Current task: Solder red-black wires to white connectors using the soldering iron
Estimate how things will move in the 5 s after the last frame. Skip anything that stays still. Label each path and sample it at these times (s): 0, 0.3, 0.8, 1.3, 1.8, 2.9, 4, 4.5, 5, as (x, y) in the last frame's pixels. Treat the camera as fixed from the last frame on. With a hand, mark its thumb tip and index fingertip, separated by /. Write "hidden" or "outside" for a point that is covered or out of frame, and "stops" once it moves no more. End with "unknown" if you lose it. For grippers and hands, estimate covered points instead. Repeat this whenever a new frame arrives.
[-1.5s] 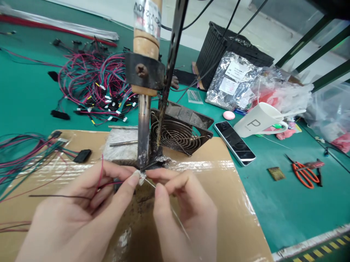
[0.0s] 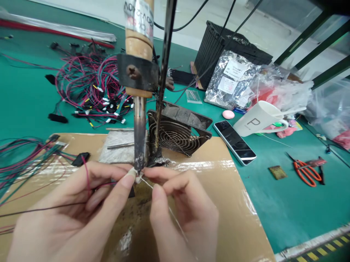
red-black wires with white connector: (112, 183) (111, 184) (111, 184) (111, 184) (113, 186) (112, 186) (86, 215) (60, 247) (66, 226)
thin silver solder wire: (170, 209) (170, 209) (171, 210) (171, 210) (171, 210) (169, 208) (179, 203) (187, 212) (198, 225)
dirty yellow cleaning sponge: (142, 192) (142, 192) (142, 192) (142, 192) (142, 192) (142, 192) (149, 190) (147, 193) (147, 180)
left hand: (135, 180)/(121, 177) (134, 178)/(121, 170) (133, 180)/(120, 173) (133, 177)/(121, 173) (140, 175)/(125, 172) (141, 180)/(131, 178) (118, 198)/(113, 177) (94, 227)/(92, 230) unknown
right hand: (154, 191)/(155, 202) (154, 192)/(155, 202) (155, 192)/(156, 202) (155, 190)/(155, 202) (155, 192)/(155, 203) (155, 190)/(154, 200) (171, 187)/(166, 189) (163, 192)/(161, 196) (160, 184)/(164, 175)

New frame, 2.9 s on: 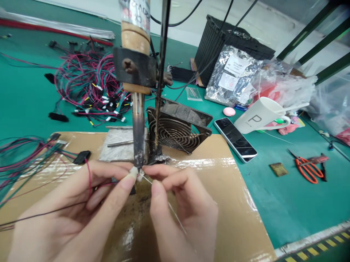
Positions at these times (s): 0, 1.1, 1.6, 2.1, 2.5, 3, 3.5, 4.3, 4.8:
red-black wires with white connector: (112, 183) (88, 211) (62, 242) (68, 222) (71, 209) (71, 210) (71, 217) (73, 211) (67, 218)
thin silver solder wire: (169, 205) (180, 199) (187, 208) (197, 221) (188, 212) (187, 216) (178, 216) (186, 225) (182, 219)
dirty yellow cleaning sponge: (143, 189) (150, 187) (147, 190) (147, 177) (138, 177) (135, 180) (133, 186) (132, 185) (139, 186)
left hand: (141, 177)/(131, 175) (119, 195)/(113, 175) (96, 223)/(94, 226) unknown
right hand: (155, 187)/(154, 197) (172, 184)/(167, 186) (164, 189)/(162, 193) (160, 181)/(164, 173) (153, 180)/(156, 172) (150, 183)/(154, 175) (156, 188)/(151, 185) (151, 184)/(151, 179) (154, 185)/(151, 183)

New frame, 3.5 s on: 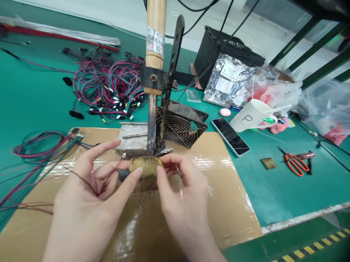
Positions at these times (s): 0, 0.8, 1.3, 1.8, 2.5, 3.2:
red-black wires with white connector: (103, 185) (103, 181) (98, 187) (101, 182) (103, 186) (110, 183)
thin silver solder wire: (181, 188) (187, 194) (184, 192) (191, 196) (175, 190) (174, 190)
left hand: (142, 170)/(119, 144) (140, 167)/(117, 146) (131, 174)/(104, 152) (140, 166)/(117, 148) (141, 154)/(108, 135) (144, 168)/(117, 143)
right hand: (163, 169)/(160, 165) (159, 165)/(160, 162) (161, 168)/(159, 165) (160, 166)/(160, 163) (161, 168)/(152, 163) (159, 167)/(151, 163)

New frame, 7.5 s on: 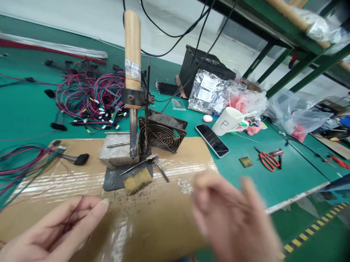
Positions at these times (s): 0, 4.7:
right hand: (235, 184)/(187, 207) (139, 187)/(142, 201)

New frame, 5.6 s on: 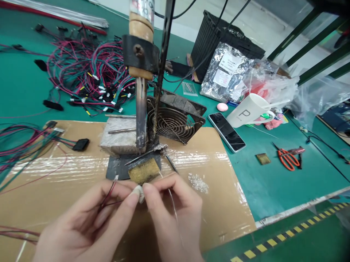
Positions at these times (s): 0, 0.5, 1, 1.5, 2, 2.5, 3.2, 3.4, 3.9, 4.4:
red-black wires with white connector: (111, 203) (111, 202) (113, 199) (112, 197) (112, 195) (112, 195) (111, 194) (112, 193) (110, 190) (109, 184)
thin silver solder wire: (173, 203) (173, 202) (173, 197) (173, 199) (174, 198) (174, 197) (173, 197) (174, 196) (163, 186) (153, 195)
right hand: (145, 186)/(147, 200) (147, 186)/(149, 200) (148, 184)/(150, 200) (147, 181)/(150, 199) (147, 181)/(150, 197) (147, 180)/(150, 197) (148, 179)/(149, 195) (151, 177)/(146, 191) (171, 183)/(163, 185) (150, 193)/(150, 201)

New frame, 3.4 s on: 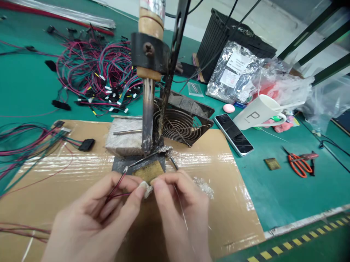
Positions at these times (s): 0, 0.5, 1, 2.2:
red-black wires with white connector: (116, 195) (115, 193) (114, 186) (115, 167)
thin silver solder wire: (180, 202) (168, 190) (158, 200) (167, 192)
left hand: (144, 190)/(135, 192) (142, 186)/(133, 189) (142, 181)/(129, 184) (143, 162)/(130, 161)
right hand: (156, 181)/(151, 196) (177, 188)/(168, 190) (155, 197)/(156, 208) (154, 177)/(156, 185)

